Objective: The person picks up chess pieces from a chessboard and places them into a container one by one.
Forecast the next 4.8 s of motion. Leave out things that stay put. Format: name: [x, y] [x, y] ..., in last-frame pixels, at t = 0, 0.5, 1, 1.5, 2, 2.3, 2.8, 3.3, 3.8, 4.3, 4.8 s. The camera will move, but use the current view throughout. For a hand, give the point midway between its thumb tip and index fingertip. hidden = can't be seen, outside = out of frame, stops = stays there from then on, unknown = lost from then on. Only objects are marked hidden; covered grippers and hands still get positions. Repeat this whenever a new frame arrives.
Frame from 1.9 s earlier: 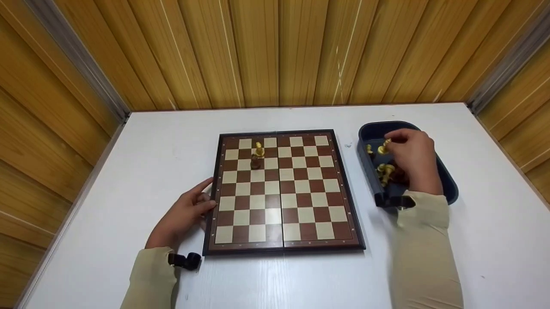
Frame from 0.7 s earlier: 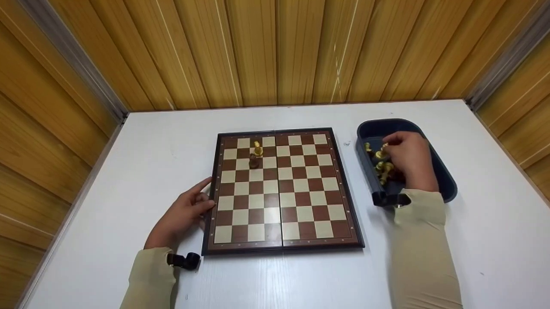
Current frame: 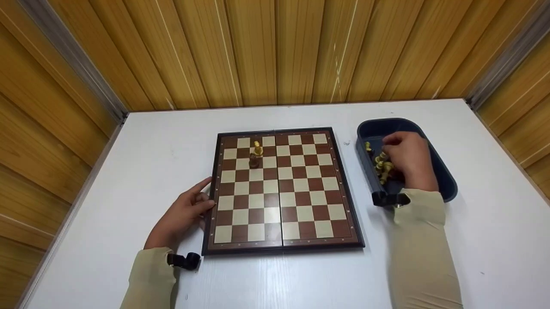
right hand: [389, 146] [383, 143] [374, 142] [367, 142] [360, 143] [354, 144] [348, 145] [335, 148] [319, 152] [304, 149] [282, 155]

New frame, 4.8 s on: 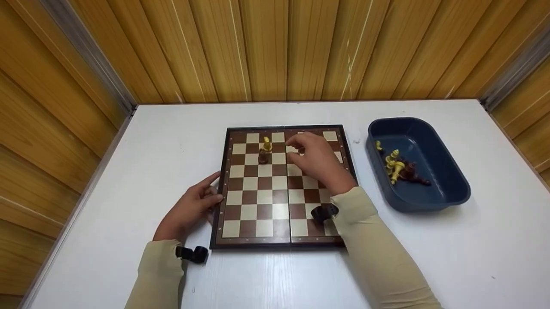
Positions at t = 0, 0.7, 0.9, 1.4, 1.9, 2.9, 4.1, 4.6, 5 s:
dark brown chess piece: [263, 157] [263, 157] [263, 157] [263, 157] [262, 158] [263, 153] [281, 156] [288, 156] [295, 155]
right hand: [292, 151] [275, 155] [271, 155] [265, 155] [262, 153] [264, 148] [282, 153] [289, 153] [297, 151]

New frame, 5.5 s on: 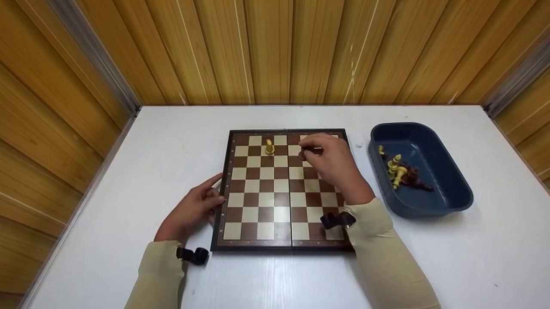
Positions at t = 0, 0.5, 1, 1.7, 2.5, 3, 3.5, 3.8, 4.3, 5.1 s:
dark brown chess piece: [303, 154] [308, 153] [312, 152] [320, 149] [332, 144] [339, 142] [345, 140] [351, 139] [358, 138] [371, 135]
right hand: [306, 151] [313, 149] [316, 147] [324, 144] [339, 139] [347, 137] [354, 134] [359, 133] [366, 132] [379, 130]

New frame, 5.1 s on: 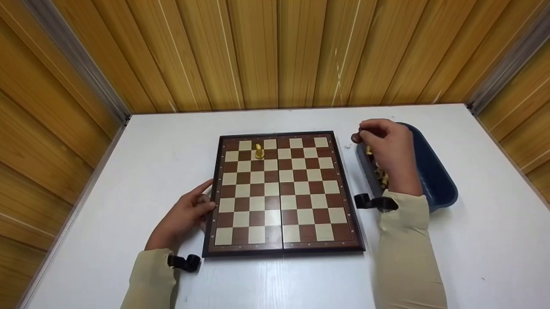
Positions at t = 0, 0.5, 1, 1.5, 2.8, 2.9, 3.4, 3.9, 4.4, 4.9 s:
dark brown chess piece: [357, 136] [368, 136] [376, 137] [379, 142] [379, 157] [373, 159] stops
right hand: [364, 131] [377, 130] [385, 131] [388, 137] [388, 149] [388, 150] [383, 157] [383, 153] [374, 151] [358, 147]

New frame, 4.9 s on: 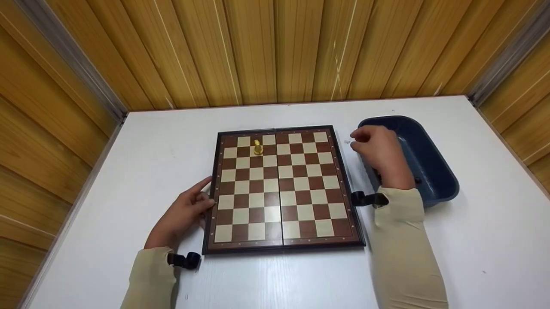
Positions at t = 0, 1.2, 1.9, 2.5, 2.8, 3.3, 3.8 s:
right hand: [358, 142] [297, 141] [269, 146] [259, 145] stops

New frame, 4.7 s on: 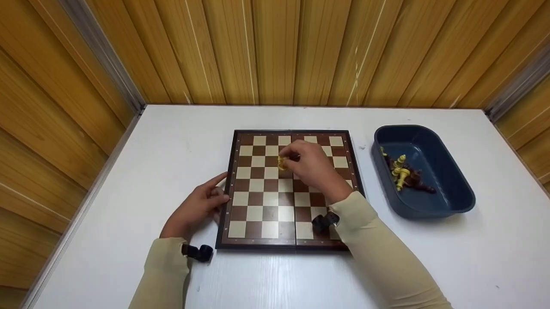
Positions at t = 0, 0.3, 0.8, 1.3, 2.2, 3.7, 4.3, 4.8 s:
cream chess bishop: [283, 162] [287, 168] [296, 172] [304, 170] [327, 173] [408, 175] [410, 179] [412, 183]
right hand: [285, 162] [289, 167] [299, 169] [306, 169] [331, 172] [412, 173] [416, 177] [417, 183]

